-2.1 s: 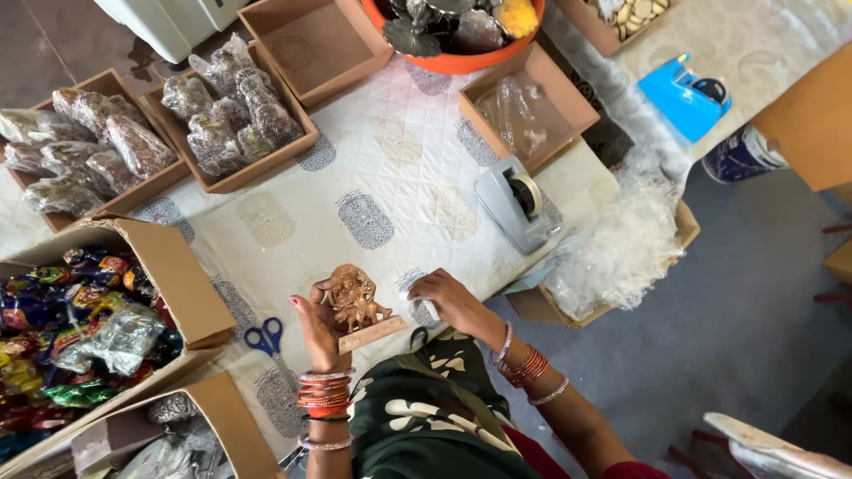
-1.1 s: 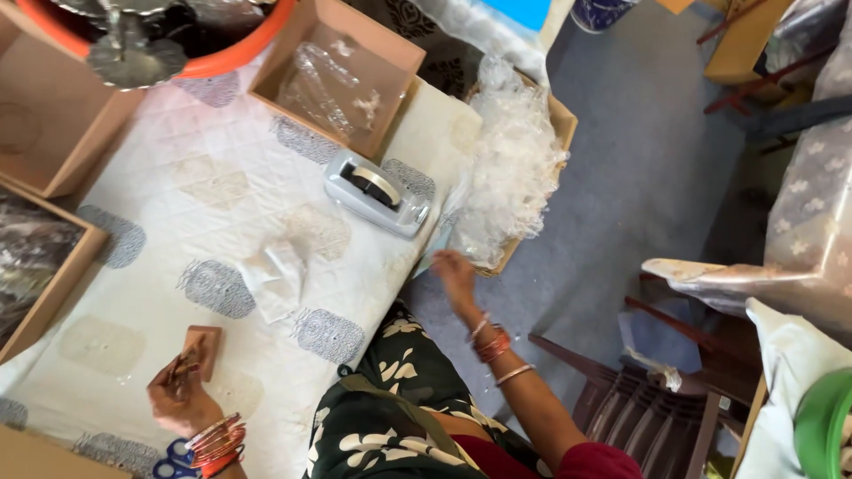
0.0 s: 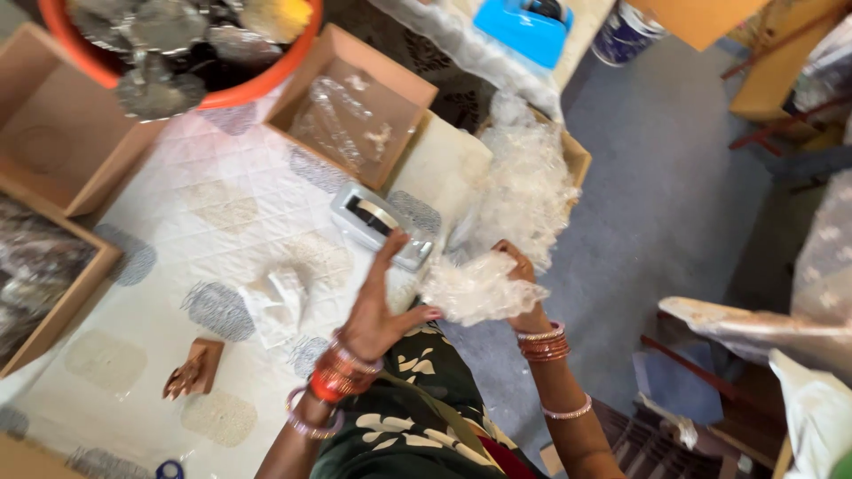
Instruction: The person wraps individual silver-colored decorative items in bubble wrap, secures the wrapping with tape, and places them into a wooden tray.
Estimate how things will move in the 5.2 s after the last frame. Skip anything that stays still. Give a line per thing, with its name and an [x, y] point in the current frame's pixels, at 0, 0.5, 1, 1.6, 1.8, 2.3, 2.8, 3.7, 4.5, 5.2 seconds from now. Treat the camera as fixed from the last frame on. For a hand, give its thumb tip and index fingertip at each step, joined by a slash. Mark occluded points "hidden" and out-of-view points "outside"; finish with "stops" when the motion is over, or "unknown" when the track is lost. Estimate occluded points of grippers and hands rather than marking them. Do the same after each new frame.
clear bubble wrap sheet: [479, 287] [333, 336] [343, 387] [349, 376] [364, 365] [438, 333] [497, 290] [439, 284] [316, 298] [259, 385]
left hand: [439, 311]/[400, 234] [313, 315]/[308, 325] [331, 381]/[321, 382] [343, 361]/[329, 360] [358, 348]/[346, 340] [460, 321]/[455, 280] [496, 278]/[496, 249] [421, 297]/[420, 253] [289, 328]/[255, 301] [207, 401]/[207, 369]
right hand: [504, 264]/[498, 241] [483, 248]/[481, 259] [441, 258]/[451, 253] [502, 256]/[507, 261] [516, 252]/[518, 257] [532, 241]/[532, 248] [531, 260]/[519, 252] [500, 253]/[498, 232] [482, 275]/[460, 256] [271, 399]/[250, 349]

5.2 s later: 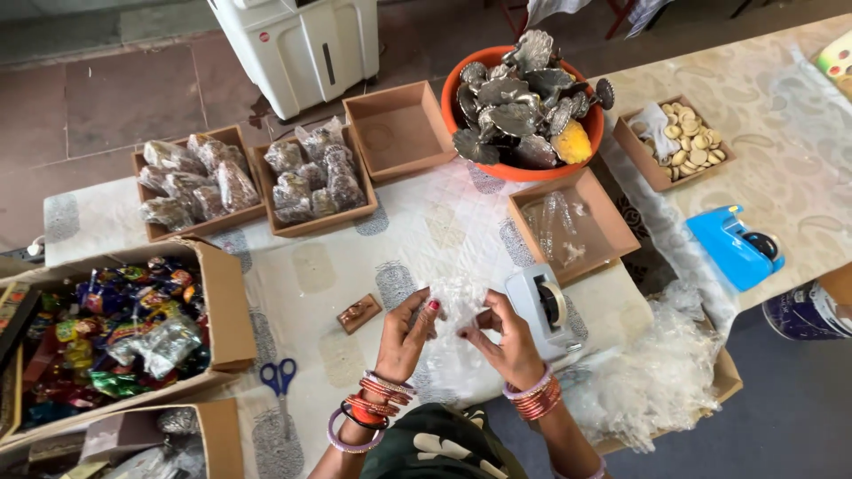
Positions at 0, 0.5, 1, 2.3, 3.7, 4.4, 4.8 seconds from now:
clear bubble wrap sheet: [455, 326] [406, 319] [409, 315] [438, 308] [458, 360] [454, 370] [459, 360]
left hand: [436, 307]/[435, 293] [328, 278]/[343, 278] [380, 292]/[346, 255] [386, 256]/[391, 251] [463, 320]/[441, 282] [438, 291]/[439, 296] [428, 303]/[433, 291]
right hand: [464, 337]/[479, 297] [479, 300]/[481, 281] [439, 271]/[445, 262] [477, 268]/[475, 257] [457, 288]/[450, 274] [447, 306]/[448, 279] [463, 286]/[460, 278]

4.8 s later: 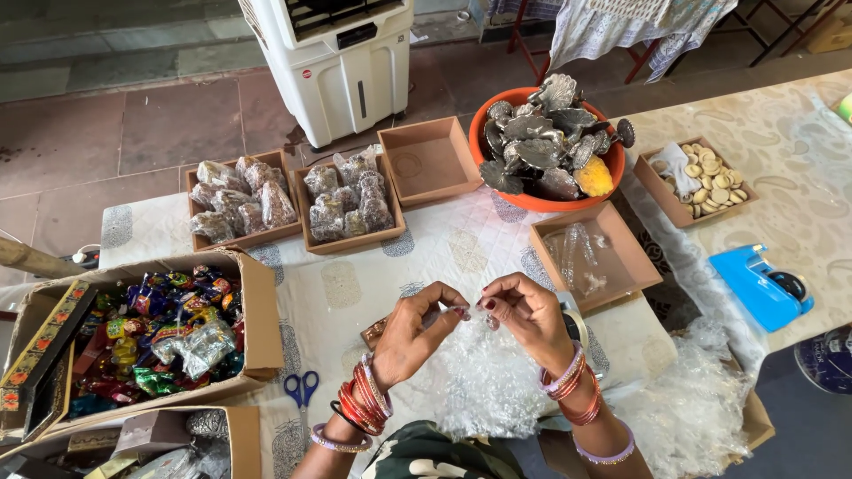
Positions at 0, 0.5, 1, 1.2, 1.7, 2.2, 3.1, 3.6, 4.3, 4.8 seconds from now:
clear bubble wrap sheet: [485, 378] [480, 383] [486, 383] [487, 381] [480, 374] [453, 315] [471, 357] [480, 366] [424, 333] [420, 331]
left hand: [456, 318]/[461, 307] [457, 307]/[466, 308] [462, 314]/[472, 310] [470, 324]/[473, 313] [475, 331]/[475, 316] [457, 299]/[446, 284] [465, 327]/[465, 322] [464, 336]/[471, 326] [462, 338]/[458, 338] [445, 348]/[444, 351]
right hand: [489, 305]/[487, 297] [473, 323]/[487, 304] [484, 319]/[488, 304] [494, 315]/[488, 306] [494, 310]/[491, 311] [497, 306]/[491, 304] [486, 312]/[483, 315] [494, 305]/[489, 313] [505, 310]/[500, 316] [532, 297]/[526, 300]

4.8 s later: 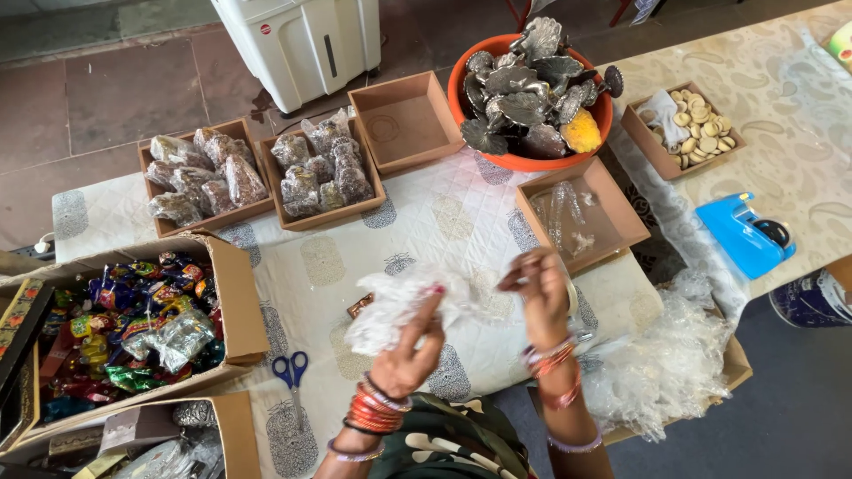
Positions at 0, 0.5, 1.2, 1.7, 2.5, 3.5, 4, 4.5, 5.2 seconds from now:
clear bubble wrap sheet: [406, 309] [361, 339] [382, 334] [394, 331] [411, 324] [410, 330] [421, 334] [419, 341] [409, 339]
left hand: [433, 324]/[431, 327] [402, 328]/[386, 327] [414, 321]/[401, 320] [403, 314]/[395, 310] [365, 299]/[356, 304] [380, 290]/[377, 295] [363, 292]/[376, 296] [359, 287]/[370, 294] [350, 287]/[353, 307]
right hand: [520, 267]/[513, 269] [534, 328]/[535, 327] [524, 383]/[523, 363] [528, 374]/[537, 351] [465, 282]/[460, 278] [440, 316]/[440, 303] [459, 285]/[458, 273] [469, 306]/[470, 276] [474, 326]/[484, 272]

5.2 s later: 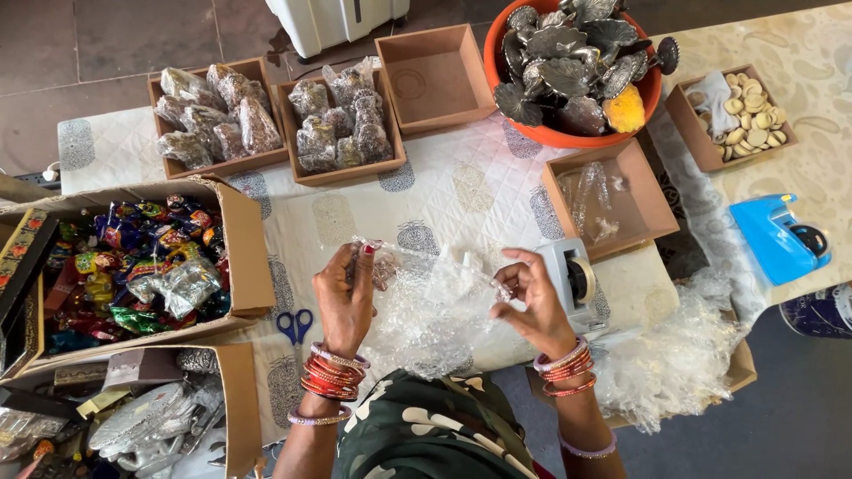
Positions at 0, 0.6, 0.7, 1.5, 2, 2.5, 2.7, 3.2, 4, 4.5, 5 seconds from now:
clear bubble wrap sheet: [426, 309] [428, 292] [422, 285] [450, 340] [451, 301] [428, 285] [427, 288] [431, 277] [424, 270] [399, 277] [377, 272]
left hand: [370, 250]/[371, 270] [356, 244]/[338, 227] [361, 250]/[344, 223] [443, 334]/[439, 325] [412, 314]/[403, 305] [341, 276]/[331, 275] [337, 277]/[326, 281] [335, 284]/[346, 268] [323, 283]/[319, 256] [329, 287]/[317, 231] [335, 225]/[365, 196]
right hand: [494, 302]/[509, 248] [494, 300]/[492, 281] [489, 296]/[488, 275] [482, 321]/[464, 295] [494, 292]/[494, 284] [514, 279]/[509, 263] [511, 272]/[503, 260] [534, 256]/[523, 254] [540, 231]/[529, 233] [482, 223]/[474, 229] [447, 285]/[446, 284]

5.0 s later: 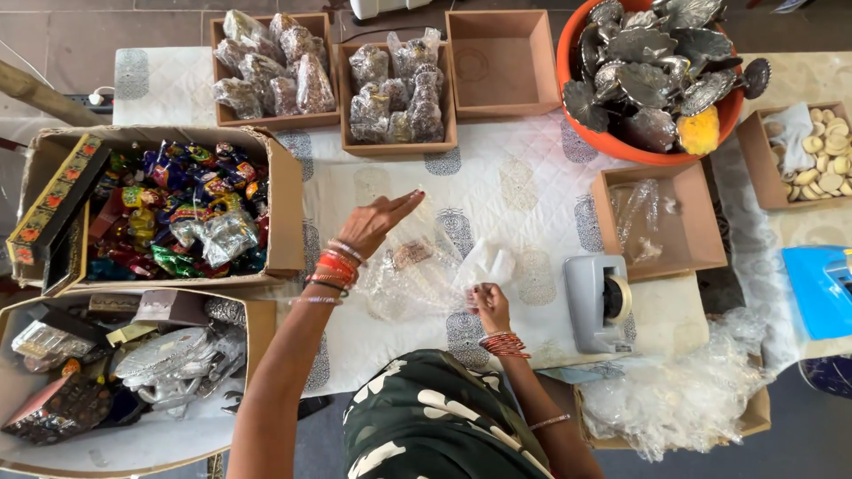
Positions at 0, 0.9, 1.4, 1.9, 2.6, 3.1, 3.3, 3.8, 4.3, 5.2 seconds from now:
copper-colored figurine on a rectangular base: [409, 253] [417, 240] [413, 243] [408, 237] [408, 237] [408, 237] [417, 245] [414, 247] [442, 235] [463, 253]
clear bubble wrap sheet: [413, 266] [409, 246] [411, 256] [407, 248] [409, 239] [409, 237] [420, 245] [428, 244] [465, 250] [483, 259]
left hand: [381, 215]/[418, 191] [379, 242]/[367, 222] [371, 254]/[352, 242] [368, 255]/[337, 250] [374, 235]/[376, 242] [367, 230]/[350, 222] [421, 254]/[408, 224] [408, 248]/[402, 246] [447, 240]/[443, 229] [465, 289]/[465, 240]
right hand: [477, 289]/[476, 288] [438, 240]/[439, 219] [448, 237]/[436, 220] [439, 245]/[461, 212] [443, 221]/[437, 208] [449, 226]/[455, 196] [422, 275]/[423, 221] [435, 260]/[444, 213] [471, 315]/[491, 244] [522, 288]/[511, 281]

